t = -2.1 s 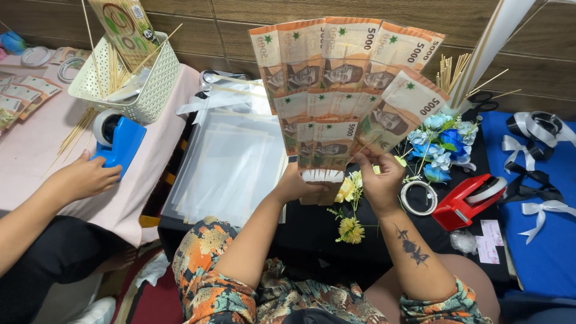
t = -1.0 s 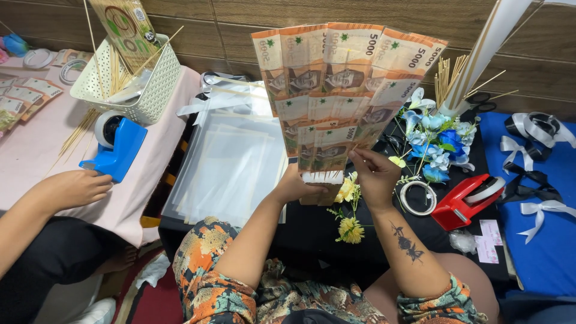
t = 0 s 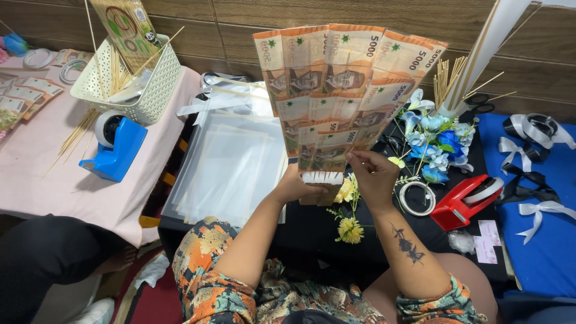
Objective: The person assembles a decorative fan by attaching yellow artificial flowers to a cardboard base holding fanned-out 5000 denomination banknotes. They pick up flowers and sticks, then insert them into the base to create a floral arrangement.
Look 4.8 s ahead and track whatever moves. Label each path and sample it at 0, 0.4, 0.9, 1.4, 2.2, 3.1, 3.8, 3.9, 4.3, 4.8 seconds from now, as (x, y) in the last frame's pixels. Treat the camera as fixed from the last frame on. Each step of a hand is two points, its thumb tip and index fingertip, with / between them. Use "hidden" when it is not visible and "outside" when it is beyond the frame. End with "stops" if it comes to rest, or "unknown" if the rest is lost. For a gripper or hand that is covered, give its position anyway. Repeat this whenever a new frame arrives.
5000 banknote on a stick: (378, 111) (379, 112) (384, 110) (366, 113) (367, 121) (367, 126) (361, 138) stops
right hand: (348, 155)/(353, 150) (348, 155)/(350, 151) (354, 154)/(355, 150) (346, 160)/(347, 152) (348, 159)/(346, 154) (346, 168)/(347, 166) (340, 171)/(340, 170) (338, 172)/(340, 171) (337, 173)/(337, 173) (335, 174)/(335, 174)

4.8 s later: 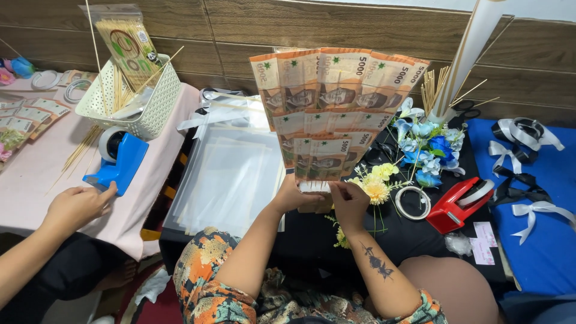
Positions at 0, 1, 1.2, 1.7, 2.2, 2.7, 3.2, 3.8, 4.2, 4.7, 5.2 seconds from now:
banknote fan on cardboard base: (328, 122) (324, 119) (325, 119) (326, 118) (326, 116) (325, 114) stops
right hand: (331, 181)/(331, 182) (333, 181)/(334, 180) (333, 181)/(333, 182) (332, 182)/(333, 183) (333, 182)/(334, 184) (331, 181)/(332, 184) (331, 179)/(334, 179) (333, 181)/(333, 183) (331, 181)/(334, 180) (320, 182)/(325, 181) (347, 175)/(347, 174)

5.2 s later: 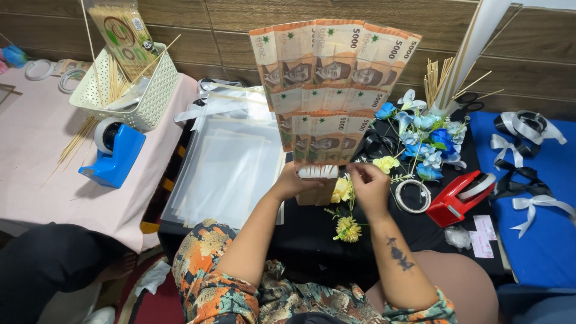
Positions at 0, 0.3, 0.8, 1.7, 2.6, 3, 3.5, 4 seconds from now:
yellow pompom flower with green sprigs: (347, 229) (347, 229) (353, 201) (363, 159) (355, 156) (348, 161) (351, 165) (351, 167)
right hand: (348, 166)/(348, 165) (373, 224)/(370, 216) (369, 211)/(364, 211) (353, 164)/(359, 168) (345, 163)/(347, 164) (348, 164)/(351, 173) (344, 167)/(347, 176) (340, 173)/(375, 156)

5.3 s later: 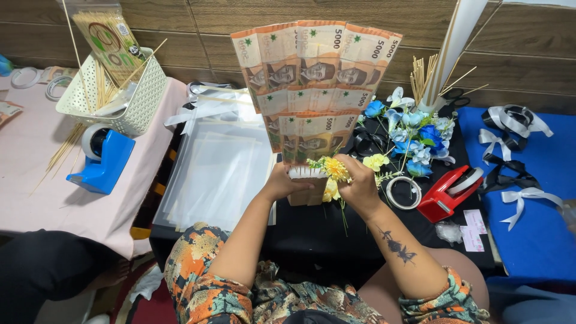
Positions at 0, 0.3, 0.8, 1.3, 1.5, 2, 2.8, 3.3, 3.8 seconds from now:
right hand: (334, 168)/(331, 161) (335, 169)/(334, 158) (339, 175)/(330, 161) (329, 194)/(346, 146) (354, 157)/(361, 148) (328, 185)/(329, 164) (360, 152)/(372, 149) (337, 167)/(337, 166) (316, 182)/(321, 171)

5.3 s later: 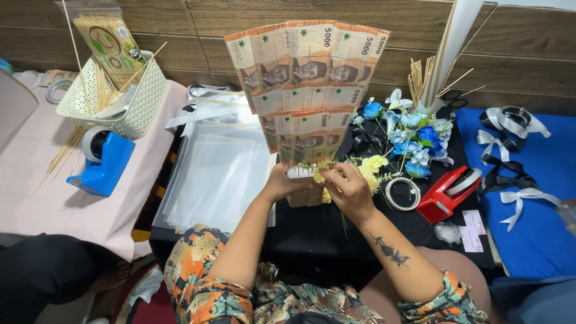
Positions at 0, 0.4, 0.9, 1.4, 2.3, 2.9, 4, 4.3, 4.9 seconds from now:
banknote fan on cardboard base: (305, 101) (302, 100) (293, 95) (264, 86) (271, 91) (272, 91) (300, 90) (306, 94) (311, 92)
5000 banknote on a stick: (335, 134) (333, 132) (324, 126) (297, 106) (302, 111) (303, 111) (329, 114) (334, 116) (340, 110)
yellow pompom flower with green sprigs: (324, 174) (325, 174) (322, 167) (306, 148) (311, 151) (310, 151) (321, 156) (327, 159) hidden
pale yellow pompom flower: (371, 183) (371, 183) (371, 183) (386, 167) (370, 178) (407, 146) (379, 147) (358, 134) (266, 128)
left hand: (314, 189)/(308, 168) (315, 190)/(307, 165) (307, 186)/(301, 165) (296, 172)/(277, 158) (299, 177)/(280, 159) (298, 178)/(280, 158) (303, 179)/(288, 154) (305, 179)/(293, 158) (309, 181)/(295, 158)
right hand: (325, 179)/(319, 170) (318, 183)/(323, 166) (378, 179)/(379, 168) (393, 172)/(389, 163) (352, 204)/(356, 177) (396, 165)/(400, 136) (376, 164)/(380, 141) (358, 152)/(365, 125) (303, 142)/(298, 117)

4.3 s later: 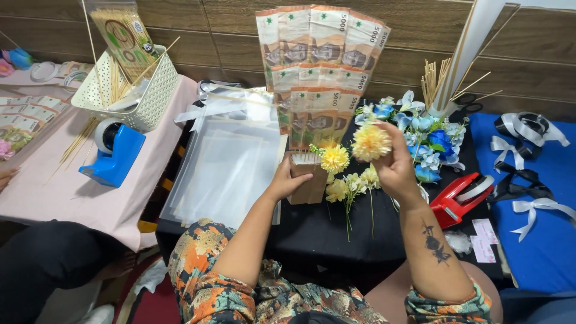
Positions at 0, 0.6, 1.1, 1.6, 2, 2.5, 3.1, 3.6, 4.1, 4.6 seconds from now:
banknote fan on cardboard base: (317, 93) (321, 91) (332, 93) (333, 94) (325, 94) (328, 97) (335, 95) (330, 94) (326, 95) (322, 95)
5000 banknote on a stick: (344, 116) (350, 110) (361, 119) (361, 120) (352, 121) (353, 124) (360, 122) (355, 122) (352, 123) (346, 124)
yellow pompom flower with green sprigs: (335, 159) hidden hidden hidden (346, 161) (345, 164) (339, 162) (346, 164) (342, 162) (338, 161)
pale yellow pompom flower: (371, 142) (301, 133) (295, 136) (289, 135) (289, 142) (291, 148) (297, 150) (292, 151) stops
left hand: (312, 178)/(300, 157) (316, 181)/(302, 157) (317, 183)/(306, 157) (316, 184)/(305, 160) (313, 183)/(301, 155) (311, 181)/(301, 172) (311, 181)/(302, 154) (311, 181)/(300, 149) (308, 181)/(299, 150) (308, 180)/(304, 157)
right hand: (367, 154)/(376, 127) (311, 142)/(307, 116) (306, 142)/(300, 119) (302, 146)/(296, 121) (311, 151)/(298, 128) (310, 157)/(299, 136) (293, 165)/(307, 143) (300, 151)/(290, 144) (296, 156)/(291, 151) (296, 160)/(289, 157)

